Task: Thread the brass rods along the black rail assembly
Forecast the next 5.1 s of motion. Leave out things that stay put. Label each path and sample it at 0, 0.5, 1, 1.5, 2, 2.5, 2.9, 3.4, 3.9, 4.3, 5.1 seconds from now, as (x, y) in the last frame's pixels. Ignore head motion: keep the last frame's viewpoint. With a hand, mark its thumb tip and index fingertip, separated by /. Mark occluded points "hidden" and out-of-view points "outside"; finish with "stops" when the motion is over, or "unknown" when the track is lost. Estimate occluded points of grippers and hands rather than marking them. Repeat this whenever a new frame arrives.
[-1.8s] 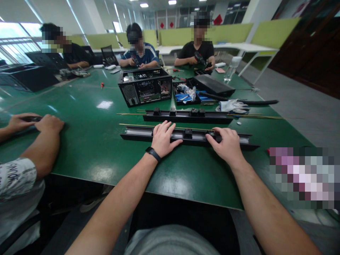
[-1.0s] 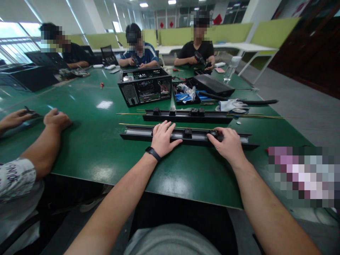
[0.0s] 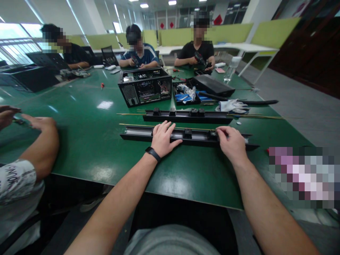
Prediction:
thin brass rod: (177, 127) (189, 129) (199, 129) (207, 130) (209, 130) (202, 129) (198, 129) (190, 127) (187, 126) (184, 126) (192, 127)
right hand: (218, 130)/(216, 131) (232, 130)/(231, 132) (247, 132)/(244, 134) (260, 134)/(258, 135) (263, 136)/(266, 138) (254, 132)/(251, 133) (249, 130)/(246, 133) (236, 128)/(232, 133) (230, 128)/(227, 132) (226, 127)/(224, 131) (240, 128)/(235, 132)

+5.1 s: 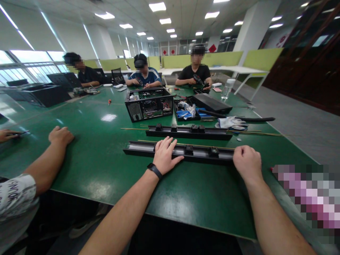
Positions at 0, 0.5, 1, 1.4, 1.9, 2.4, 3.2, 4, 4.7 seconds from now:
thin brass rod: (193, 145) (207, 147) (211, 148) (194, 147) (180, 146) (179, 146) (205, 147) (208, 148) (210, 148)
right hand: (239, 148)/(234, 151) (260, 152)/(260, 156) (265, 156)/(266, 156) (240, 150)/(238, 153) (219, 150)/(215, 150) (218, 150)/(217, 151) (256, 153)/(253, 153) unknown

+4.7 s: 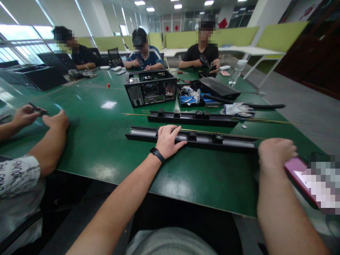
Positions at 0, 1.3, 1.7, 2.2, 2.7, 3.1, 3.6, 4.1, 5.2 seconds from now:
thin brass rod: (217, 133) (212, 132) (188, 129) (183, 129) (199, 131) (213, 133) (214, 133) (214, 133) (184, 129)
right hand: (277, 142)/(279, 142) (268, 138)/(264, 138) (231, 134)/(229, 137) (225, 134)/(223, 136) (247, 135)/(244, 137) (271, 139)/(267, 139) (272, 141)/(271, 140) (272, 140)/(270, 140) (226, 134)/(223, 135)

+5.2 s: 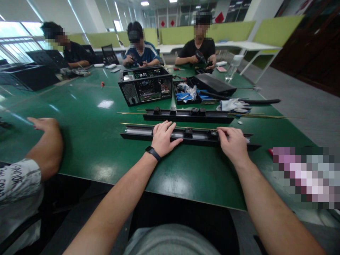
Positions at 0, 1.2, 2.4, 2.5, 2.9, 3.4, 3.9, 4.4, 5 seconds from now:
thin brass rod: (178, 127) (203, 129) (210, 129) (210, 129) (203, 129) (179, 127) stops
right hand: (219, 131)/(216, 131) (255, 133)/(250, 133) (265, 136)/(263, 134) (265, 136)/(264, 135) (255, 133)/(250, 133) (220, 131)/(217, 132) (218, 131)/(216, 132) (217, 131)/(214, 130) (215, 133)/(215, 131)

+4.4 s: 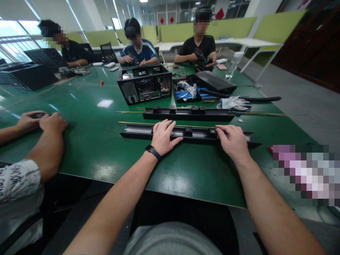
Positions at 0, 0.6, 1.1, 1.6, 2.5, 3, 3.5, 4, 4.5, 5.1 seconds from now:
thin brass rod: (177, 125) (177, 125) (177, 125) (177, 125) (191, 127) (206, 127) (207, 127) (208, 128) (201, 127) (177, 125)
right hand: (217, 129)/(214, 128) (215, 131)/(215, 129) (211, 133)/(214, 128) (215, 130)/(215, 128) (240, 129)/(236, 131) (262, 132)/(262, 133) (263, 133)/(267, 134) (264, 133)/(266, 134) (255, 130)/(253, 131) (219, 129)/(216, 129)

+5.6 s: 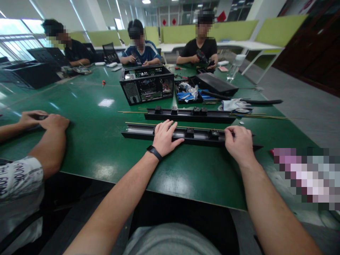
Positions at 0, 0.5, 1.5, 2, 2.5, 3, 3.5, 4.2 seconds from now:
thin brass rod: (183, 127) (208, 129) (206, 129) (185, 127) (180, 126) (180, 126) (179, 126) (200, 129)
right hand: (226, 131)/(225, 132) (262, 134)/(262, 135) (260, 134)/(257, 134) (229, 131)/(226, 134) (221, 131)/(218, 132) (221, 131)/(217, 131) (221, 131)/(218, 131) (252, 133)/(248, 133)

